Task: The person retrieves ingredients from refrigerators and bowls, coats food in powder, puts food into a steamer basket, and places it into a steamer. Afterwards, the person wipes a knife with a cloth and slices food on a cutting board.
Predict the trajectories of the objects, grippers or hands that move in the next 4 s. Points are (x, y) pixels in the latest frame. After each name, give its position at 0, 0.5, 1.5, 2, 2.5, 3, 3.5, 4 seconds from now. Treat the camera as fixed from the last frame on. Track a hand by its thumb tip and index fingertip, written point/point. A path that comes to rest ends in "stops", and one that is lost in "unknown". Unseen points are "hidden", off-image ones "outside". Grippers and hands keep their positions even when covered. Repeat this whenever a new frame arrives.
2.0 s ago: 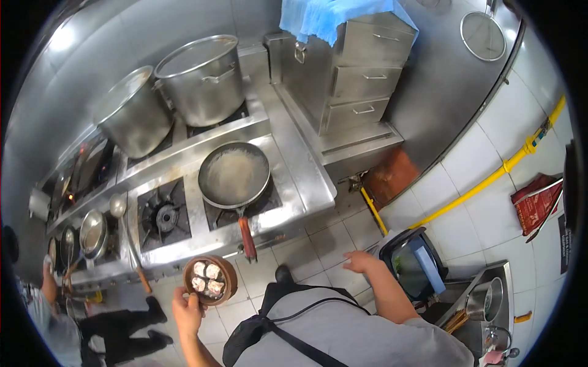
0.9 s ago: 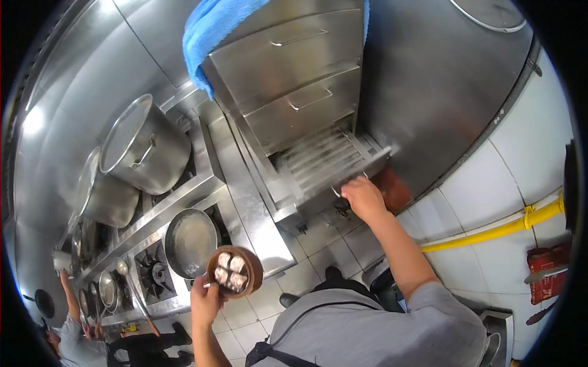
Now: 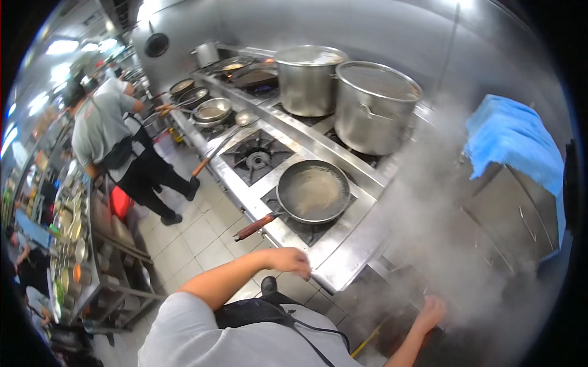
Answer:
left hand: (309, 268)/(306, 271) (177, 340)/(177, 341) (148, 348)/(149, 350) outside outside outside unknown
right hand: (429, 297)/(432, 297) (428, 265)/(440, 263) (225, 278)/(233, 272) (146, 242)/(148, 238) (129, 285)/(132, 282) (119, 310)/(122, 304) (84, 337)/(85, 336) (50, 318)/(49, 314)

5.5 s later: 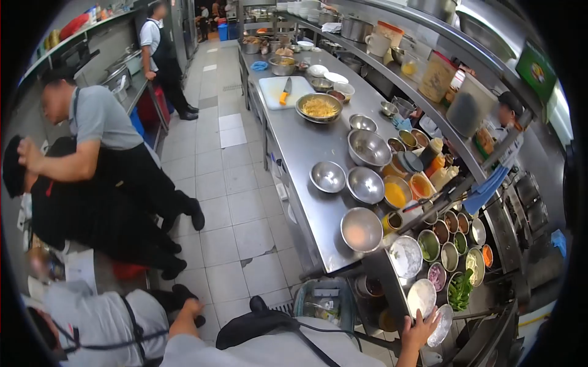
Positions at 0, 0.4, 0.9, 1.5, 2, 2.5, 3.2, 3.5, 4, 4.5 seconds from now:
long knife with orange handle: (287, 90) (287, 90) (287, 90) (287, 90) (287, 90) (287, 90) (287, 90) (287, 90) (288, 88) (270, 100)
blue wiping cloth: (259, 66) (259, 66) (259, 66) (259, 66) (259, 66) (259, 66) (259, 66) (259, 66) (261, 65) (263, 81)
left hand: (200, 308)/(201, 306) (195, 270)/(194, 269) (181, 285)/(180, 286) (177, 285)/(177, 285) (176, 245)/(174, 246) (178, 219)/(175, 223) (195, 109)/(193, 110) (229, 73)/(229, 74) (258, 62)/(261, 59) (267, 67)/(270, 68)
right hand: (405, 319)/(419, 309) (408, 308)/(418, 309) (407, 309)/(419, 311) (408, 310)/(418, 314) (276, 213)/(277, 206) (237, 93)/(228, 91) (236, 48)/(234, 49) (253, 38)/(251, 40) (278, 88)/(287, 85) (249, 96)/(253, 99)

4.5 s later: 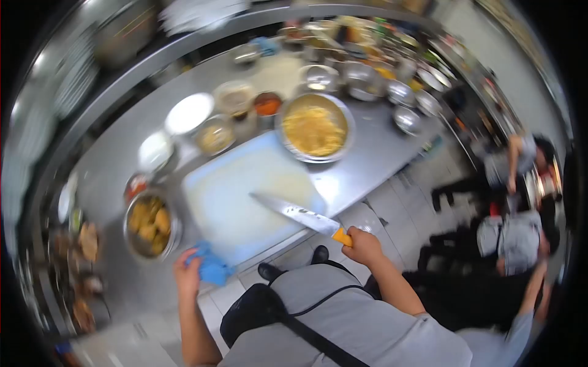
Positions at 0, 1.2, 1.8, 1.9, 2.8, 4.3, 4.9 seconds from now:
long knife with orange handle: (306, 217) (342, 197) (196, 219) (194, 237) (258, 241) (308, 214) (299, 205)
blue wiping cloth: (210, 265) (238, 240) (211, 232) (209, 247) (153, 285) stops
greenish-brown pickled vegetable chunk: hidden hidden hidden hidden (159, 243) (223, 215) (227, 209)
left hand: (198, 257)/(197, 249) (258, 251)/(254, 236) (211, 240)/(204, 231) (210, 249)/(200, 240) (144, 282)/(138, 284) (228, 225)/(213, 208) (235, 211)/(220, 194)
right hand: (345, 246)/(350, 234) (381, 239)/(386, 227) (253, 256)/(251, 241) (249, 264)/(245, 248) (309, 254)/(307, 242) (334, 254)/(341, 246) (326, 242)/(329, 219)

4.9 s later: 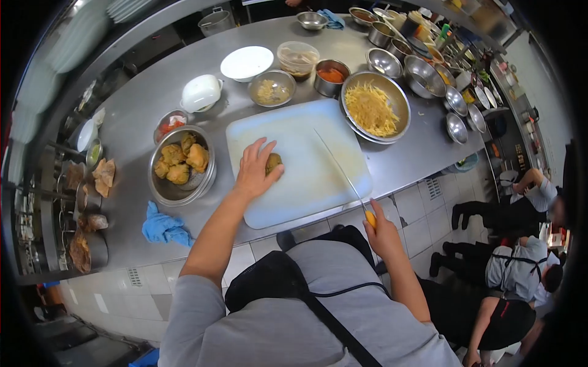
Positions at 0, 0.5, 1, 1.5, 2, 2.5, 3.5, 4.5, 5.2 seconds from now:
long knife with orange handle: (346, 178) (337, 164) (329, 171) (346, 184) (319, 169) (327, 171) (331, 182) (322, 179) (306, 169)
greenish-brown pickled vegetable chunk: (272, 164) (291, 169) (295, 173) stops
left hand: (283, 167)/(271, 146) (306, 166)/(290, 155) (298, 166)/(296, 161) (296, 167)/(295, 160) (297, 166)/(296, 161) (295, 167)/(294, 161) stops
right hand: (367, 221)/(375, 199) (369, 198)/(363, 177) (372, 203)/(352, 181) (400, 220)/(377, 197) (363, 202)/(341, 181) (374, 208)/(354, 184) (386, 217)/(362, 197) (371, 212)/(349, 193) (356, 205)/(335, 183)

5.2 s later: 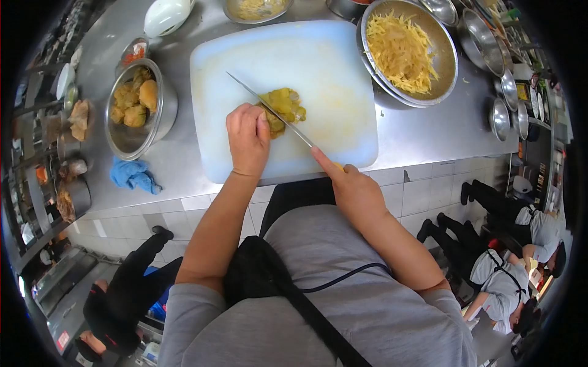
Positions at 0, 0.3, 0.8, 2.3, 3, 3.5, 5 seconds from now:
long knife with orange handle: (283, 120) (313, 144) (301, 142) (313, 157) (318, 163) stops
greenish-brown pickled vegetable chunk: (271, 122) (267, 121) (266, 122) (263, 121) (264, 120) (264, 120) (273, 151)
yellow-green pickled vegetable slices: (287, 105) (287, 105) (287, 105) (287, 105) (287, 105) (287, 105) (303, 118)
left hand: (264, 115)/(261, 108) (261, 114)/(259, 107) (260, 114)/(258, 108) (260, 115)/(257, 108) (256, 114)/(254, 109) (258, 115)/(255, 109) (261, 129)/(265, 120)
right hand: (345, 184)/(320, 150) (371, 210)/(349, 179) (364, 209)/(339, 176) (376, 226)/(354, 195) (383, 237)/(359, 205) (380, 233)/(355, 201) (361, 201)/(333, 174)

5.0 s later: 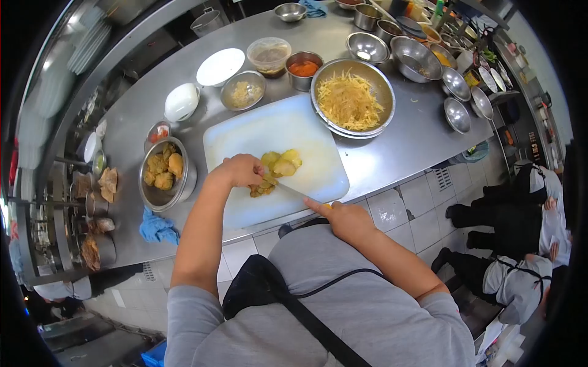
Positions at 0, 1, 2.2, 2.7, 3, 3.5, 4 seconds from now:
long knife with orange handle: (296, 193) (293, 189) (292, 191) (293, 191) (293, 192) (294, 192) (308, 200)
yellow-green pickled vegetable slices: (280, 164) (290, 163) (283, 168) (272, 149) (276, 163) stops
left hand: (256, 179)/(259, 174) (289, 153)/(283, 150) (280, 171)/(279, 159) (265, 147)/(264, 139) (269, 166)/(270, 155) (259, 160)/(259, 152) (259, 162)/(260, 153)
right hand: (336, 214)/(309, 198) (344, 215)/(316, 198) (345, 219)/(315, 201) (345, 219)/(316, 201) (345, 220)/(316, 202) (346, 220)/(317, 202) (369, 233)/(342, 214)

